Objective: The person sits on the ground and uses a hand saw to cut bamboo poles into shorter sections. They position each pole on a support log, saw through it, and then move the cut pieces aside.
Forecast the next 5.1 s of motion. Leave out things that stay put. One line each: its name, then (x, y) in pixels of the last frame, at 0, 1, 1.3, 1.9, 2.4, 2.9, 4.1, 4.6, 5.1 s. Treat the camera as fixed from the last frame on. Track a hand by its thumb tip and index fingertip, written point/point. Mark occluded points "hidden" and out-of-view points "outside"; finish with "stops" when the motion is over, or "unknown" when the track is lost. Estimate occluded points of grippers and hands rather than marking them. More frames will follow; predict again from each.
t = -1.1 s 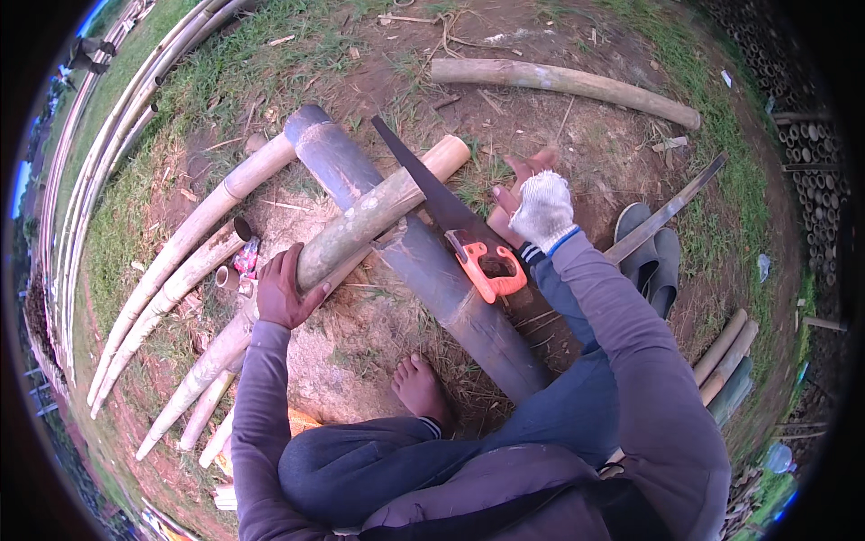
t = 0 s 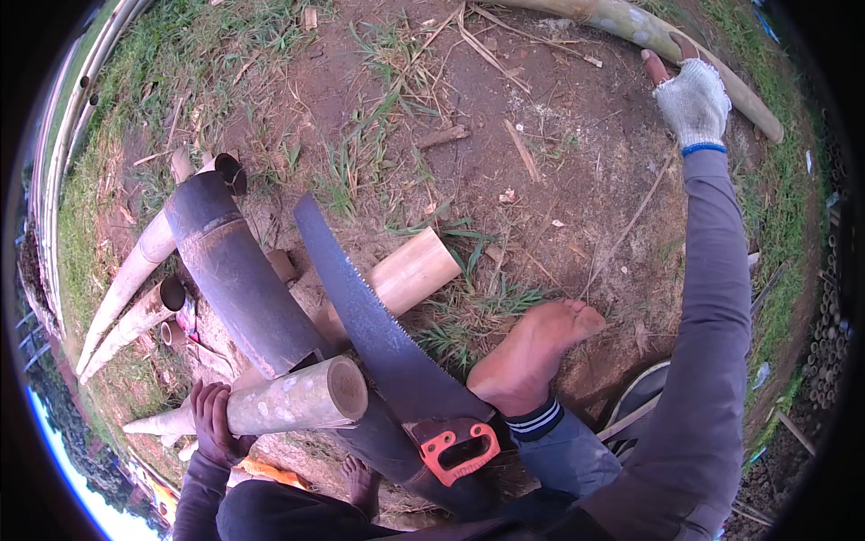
short tan bamboo section: (662, 39) (712, 273) (687, 504) outside outside outside stops
long pale mottled bamboo pole: (243, 410) (232, 389) (239, 366) (264, 414) (252, 434) (228, 407) (183, 457) (186, 419) (194, 395)
hand saw with orange handle: (395, 358) (395, 358) (395, 358) (395, 358) (395, 358) (395, 358) (395, 358) (423, 366) (471, 398)
left hand: (264, 433)/(225, 393) (257, 404)/(216, 355) (248, 371)/(210, 321) (301, 386)/(306, 336) (275, 398)/(277, 362) (245, 382)/(237, 340) (238, 414)/(213, 372) (204, 405)/(171, 367) (218, 395)/(190, 364)
right hand: (644, 54)/(668, 51) (722, 239)/(683, 209) (713, 469)/(697, 446) outside outside (579, 521)/(597, 519) (601, 496)/(622, 487) (478, 444)/(490, 420) (474, 450)/(486, 422)

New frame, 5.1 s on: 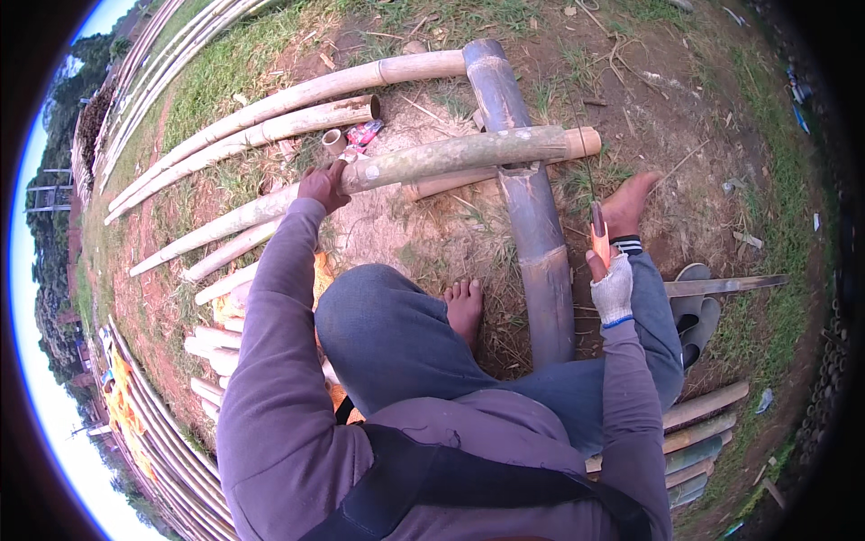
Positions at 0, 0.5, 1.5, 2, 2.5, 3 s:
long pale mottled bamboo pole: (331, 184) (523, 124) (322, 261) stops
hand saw with orange handle: (595, 210) (733, 278) hidden hidden hidden hidden
small drinking glass: hidden hidden (358, 492) (358, 492) (364, 489) (340, 480)
left hand: (343, 204)/(342, 165) (572, 142)/(567, 101) (381, 366)/(398, 359) (408, 450)/(407, 459) (374, 464)/(380, 489) (367, 452)/(345, 467)
right hand: (589, 255)/(597, 241) (698, 295)/(695, 293) (705, 284)/(705, 289) (644, 232)/(661, 216) (523, 317)/(518, 287) (471, 356)/(462, 327)

